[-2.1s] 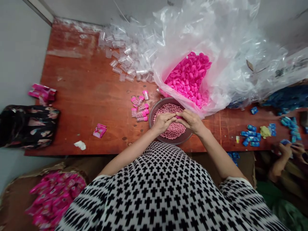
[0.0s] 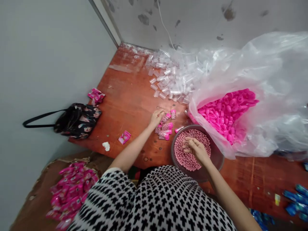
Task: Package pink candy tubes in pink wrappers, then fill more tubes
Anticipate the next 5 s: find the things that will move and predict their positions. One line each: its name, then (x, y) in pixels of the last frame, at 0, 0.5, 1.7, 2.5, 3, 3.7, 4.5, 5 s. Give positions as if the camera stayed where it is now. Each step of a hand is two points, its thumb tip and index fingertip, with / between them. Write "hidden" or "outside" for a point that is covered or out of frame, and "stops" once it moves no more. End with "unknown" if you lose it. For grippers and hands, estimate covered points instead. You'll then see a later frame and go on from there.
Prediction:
clear candy tube: hidden hidden (198, 144) (198, 145) (203, 146) (199, 150) (191, 147) (195, 149)
pink tube cap: hidden hidden hidden (228, 140) (213, 146) (212, 148) (211, 148) (214, 151)
left hand: (163, 113)/(164, 112) (176, 108)/(173, 106) (203, 154)/(201, 144) (205, 150)/(204, 144) (208, 153)/(208, 146) (203, 157)/(203, 150) (195, 154)/(196, 147) (200, 157)/(202, 150)
right hand: (189, 140)/(186, 139) (187, 141)/(185, 141) (204, 152)/(202, 150) (227, 140)/(230, 141) (220, 155)/(216, 146) (216, 158)/(213, 150) (205, 148)/(203, 147) (226, 151)/(211, 148)

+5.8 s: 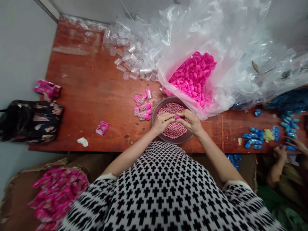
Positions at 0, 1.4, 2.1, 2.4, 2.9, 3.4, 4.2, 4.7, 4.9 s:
clear candy tube: (174, 117) (167, 119) (142, 107) (144, 107) (144, 107) (144, 107) hidden hidden hidden
pink tube cap: (178, 117) (171, 119) (147, 105) (149, 105) (149, 105) (149, 105) hidden hidden hidden
left hand: (176, 119)/(178, 117) (169, 119)/(173, 117) (143, 107)/(144, 104) (157, 109)/(158, 105) (166, 113)/(166, 108) (173, 112)/(174, 107) (175, 115)/(174, 112) (177, 113)/(176, 110) (179, 113)/(179, 109)
right hand: (177, 121)/(175, 115) (171, 117)/(168, 118) (165, 114)/(165, 113) (169, 110)/(171, 105) (171, 109)/(170, 108) (177, 113)/(177, 110) (203, 103)/(201, 102) (206, 101)/(205, 101) (210, 100)/(209, 96)

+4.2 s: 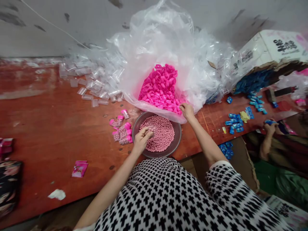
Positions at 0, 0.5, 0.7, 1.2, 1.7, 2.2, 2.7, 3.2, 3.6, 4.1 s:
clear candy tube: (151, 130) (152, 127) (154, 126) (159, 127) (149, 127) (133, 132) (137, 131) (143, 136) (144, 138) (145, 140)
pink tube cap: hidden (184, 105) (184, 104) (163, 125) (165, 117) (149, 122) (148, 119) (144, 130) (145, 132) (148, 137)
left hand: (153, 132)/(153, 127) (154, 129)/(154, 125) (156, 128)/(156, 124) (163, 130)/(164, 126) (150, 129)/(151, 124) (133, 135)/(134, 129) (139, 135)/(139, 129) (145, 137)/(147, 133) (146, 139)/(148, 135) (149, 142)/(152, 138)
right hand: (179, 108)/(178, 108) (182, 106)/(181, 105) (184, 105)/(182, 101) (164, 128)/(160, 123) (164, 116)/(163, 111) (156, 120)/(154, 119) (152, 120)/(152, 119) (149, 136)/(146, 132) (149, 139)/(147, 136) (150, 143)/(141, 132)

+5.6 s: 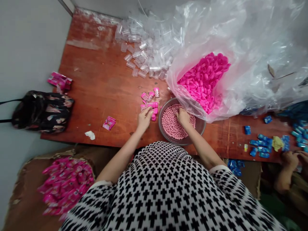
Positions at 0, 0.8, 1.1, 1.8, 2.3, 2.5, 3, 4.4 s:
clear candy tube: hidden (179, 116) (182, 116) (180, 116) (183, 116) (184, 114) (185, 112) (182, 124)
pink tube cap: hidden hidden hidden hidden hidden hidden (214, 103) (185, 123)
left hand: (152, 111)/(152, 107) (179, 116)/(179, 112) (183, 120)/(182, 114) (181, 120)/(181, 115) (184, 118)/(184, 114) (185, 116)/(185, 112) (187, 114)/(186, 110) (185, 127)/(186, 126)
right hand: (177, 113)/(178, 109) (182, 118)/(179, 115) (187, 118)/(185, 117) (185, 119)/(183, 118) (196, 115)/(191, 111) (212, 101)/(212, 99) (212, 102)/(213, 100) (186, 127)/(183, 125)

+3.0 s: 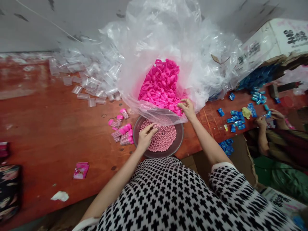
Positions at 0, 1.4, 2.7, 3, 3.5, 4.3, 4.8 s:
clear candy tube: (155, 127) (155, 141) (149, 143) (127, 139) hidden hidden hidden
pink tube cap: (181, 104) (159, 140) (153, 140) (131, 136) hidden hidden hidden
left hand: (158, 128)/(157, 123) (160, 144)/(161, 141) (152, 143)/(156, 138) (130, 139)/(133, 134) (102, 103)/(100, 99) (148, 133)/(149, 129) (104, 115)/(99, 110)
right hand: (178, 104)/(179, 102) (160, 143)/(157, 142) (153, 139)/(149, 141) (131, 136)/(129, 138) (134, 139)/(133, 140) (146, 134)/(143, 130) (164, 133)/(164, 132)

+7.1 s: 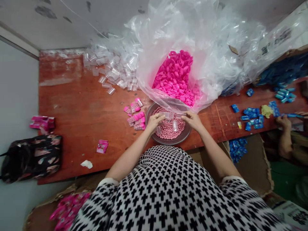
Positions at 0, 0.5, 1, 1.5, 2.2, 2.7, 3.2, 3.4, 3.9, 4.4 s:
clear candy tube: (166, 116) (168, 123) (139, 116) (155, 130) (159, 122) (161, 123) (161, 119) (164, 118) (164, 117) (167, 123)
clear empty tube: (180, 116) (171, 125) (183, 137) hidden hidden hidden hidden hidden hidden hidden
pink tube cap: hidden hidden hidden hidden hidden hidden hidden hidden (190, 94) (170, 121)
left hand: (165, 117)/(165, 117) (167, 120)/(165, 127) (141, 116)/(141, 122) (157, 130)/(157, 127) (158, 122)/(158, 118) (163, 125)/(164, 122) (163, 119)/(163, 118) (165, 119)/(165, 117) (165, 118)/(167, 115) (169, 123)/(171, 120)
right hand: (181, 118)/(181, 115) (170, 127)/(168, 126) (181, 135)/(181, 136) unknown

